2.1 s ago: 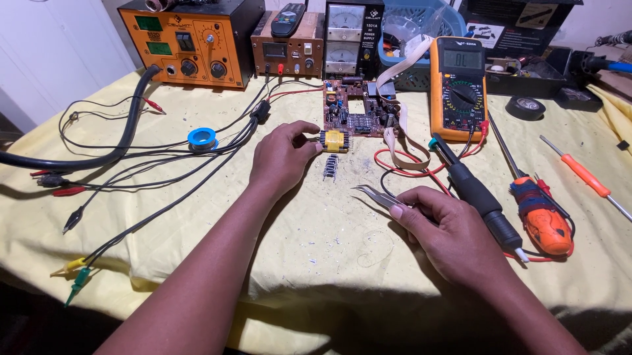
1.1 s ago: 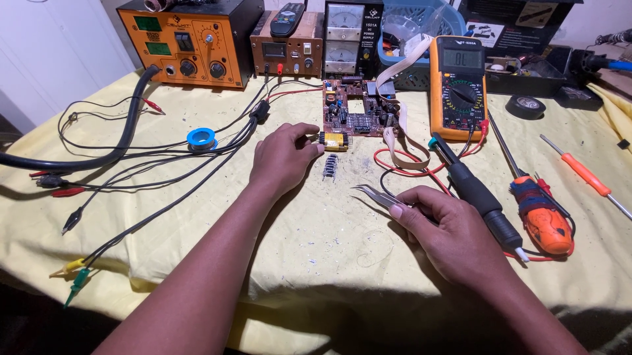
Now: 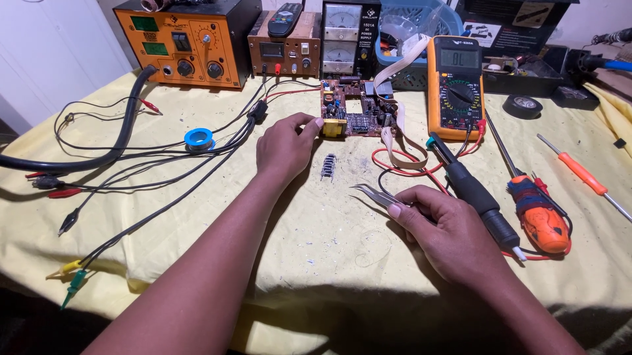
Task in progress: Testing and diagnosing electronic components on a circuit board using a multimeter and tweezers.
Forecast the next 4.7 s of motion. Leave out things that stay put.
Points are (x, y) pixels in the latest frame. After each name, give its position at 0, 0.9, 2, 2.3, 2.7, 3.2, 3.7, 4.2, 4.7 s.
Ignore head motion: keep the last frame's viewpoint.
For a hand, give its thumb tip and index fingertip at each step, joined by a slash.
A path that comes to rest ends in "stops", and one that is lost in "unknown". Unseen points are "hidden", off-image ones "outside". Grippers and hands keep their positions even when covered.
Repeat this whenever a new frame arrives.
small yellow transformer: (334, 128) (335, 128) (333, 136) (334, 142) stops
left hand: (319, 118)/(315, 124) (320, 115)/(318, 125) (321, 134)/(322, 129) (320, 145)/(322, 137) (320, 144)/(322, 138) (322, 146)/(323, 131) (325, 143)/(321, 123) (327, 148)/(328, 128) (327, 148)/(327, 129)

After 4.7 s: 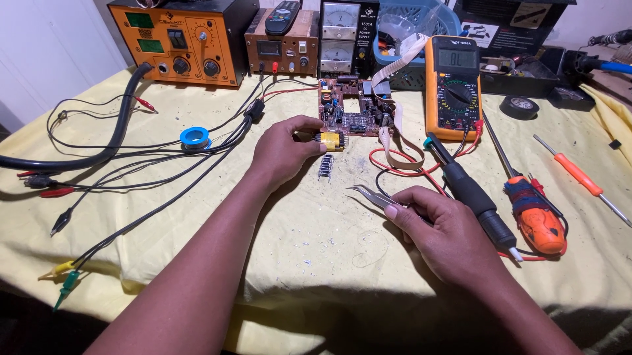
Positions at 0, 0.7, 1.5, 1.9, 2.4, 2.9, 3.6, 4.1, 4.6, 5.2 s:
curved metal tweezers: (378, 198) (378, 197) (379, 198) (393, 179) (516, 125) (499, 147) hidden hidden hidden (521, 160)
brown circuit board: (355, 107) (355, 107) (355, 107) (355, 107) (355, 107) (355, 107) (353, 107) (353, 103) (351, 80) (370, 36)
beige ribbon cable: (398, 121) (398, 121) (398, 121) (398, 121) (398, 121) (398, 121) (398, 121) (395, 153) (394, 146) (431, 121)
right hand: (390, 209)/(388, 221) (389, 208)/(388, 220) (390, 208)/(388, 220) (404, 193)/(398, 199) (523, 132)/(525, 145) (500, 154)/(503, 160) (376, 111)/(395, 115) (375, 105)/(386, 99) (375, 89)/(384, 85) (405, 38)/(424, 34)

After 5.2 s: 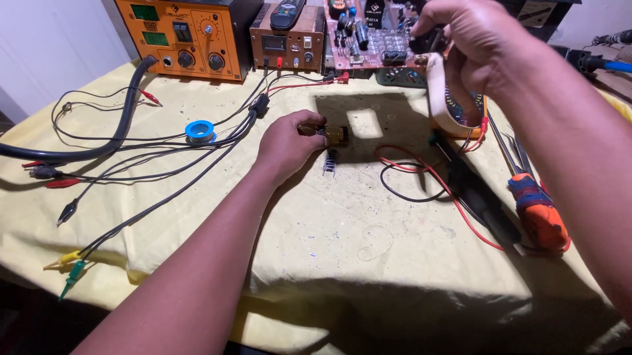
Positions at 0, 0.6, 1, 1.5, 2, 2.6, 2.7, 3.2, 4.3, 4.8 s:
brown circuit board: (380, 30) (456, 157) (397, 230) (389, 226) (385, 219) (391, 221) stops
beige ribbon cable: (442, 113) (574, 285) (481, 321) (462, 316) (452, 323) (453, 327) (454, 327) (483, 299) (487, 305) (511, 324)
left hand: (325, 140)/(325, 121) (318, 115)/(319, 106) (324, 152)/(330, 145) (345, 205)/(347, 189) (363, 221)/(357, 191) (399, 277)/(366, 193) (398, 275)/(365, 198) (398, 275)/(366, 201) (397, 279)/(367, 209) (396, 275)/(368, 209)
right hand: (415, 32)/(434, 29) (511, 174)/(488, 148) (435, 221)/(430, 185) (420, 232)/(430, 194) (412, 230)/(435, 195) (418, 247)/(444, 199) (424, 245)/(441, 202) (510, 171)/(499, 163) (500, 152)/(496, 160) unknown

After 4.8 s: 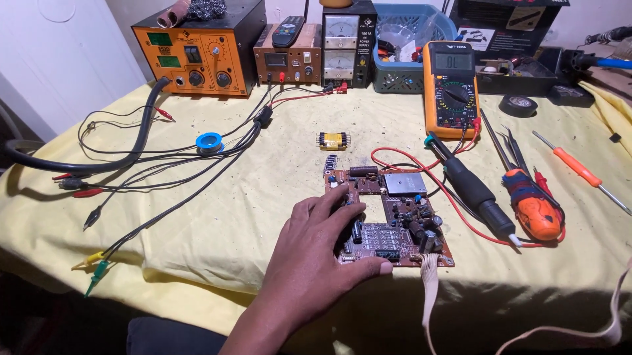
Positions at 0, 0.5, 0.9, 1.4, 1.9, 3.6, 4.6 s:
beige ribbon cable: (497, 314) (523, 336) stops
black desoldering pump: (472, 189) (472, 189) (465, 181) (597, 166) (574, 175) stops

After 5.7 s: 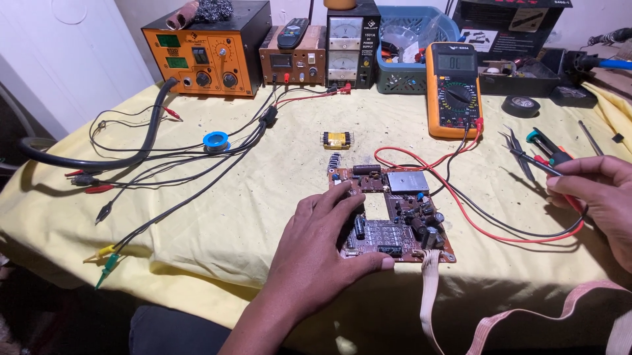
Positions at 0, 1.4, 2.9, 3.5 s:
brown circuit board: (385, 214) (392, 212) (412, 190) (416, 188)
black multimeter probe: (539, 165) (453, 161) (472, 158) (438, 168)
red multimeter probe: (555, 176) (487, 168) (505, 167) (481, 178)
left hand: (392, 263)/(363, 196) (393, 244)/(375, 186) (409, 222)/(401, 214) (422, 200)/(421, 157)
right hand: (548, 180)/(557, 171) (491, 193)/(480, 170) (501, 193)/(496, 170) (460, 197)/(456, 178)

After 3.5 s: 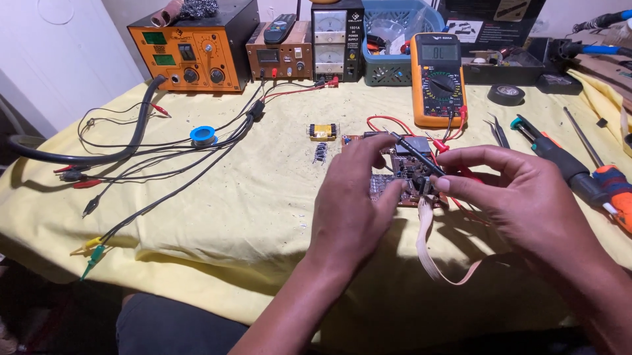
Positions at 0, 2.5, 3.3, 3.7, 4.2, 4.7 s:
black multimeter probe: (419, 157) (365, 133) (358, 155) stops
red multimeter probe: (458, 165) (627, 107) (477, 174) (472, 175) stops
left hand: (402, 188)/(399, 145) (367, 118)/(373, 118) (356, 146)/(360, 147) (357, 147)/(361, 145) (358, 146)/(363, 145) (353, 143)/(358, 144)
right hand: (438, 184)/(435, 165) (606, 107)/(585, 114) (480, 161)/(461, 173) (480, 160)/(457, 172) (479, 160)/(454, 174) (477, 160)/(452, 175)

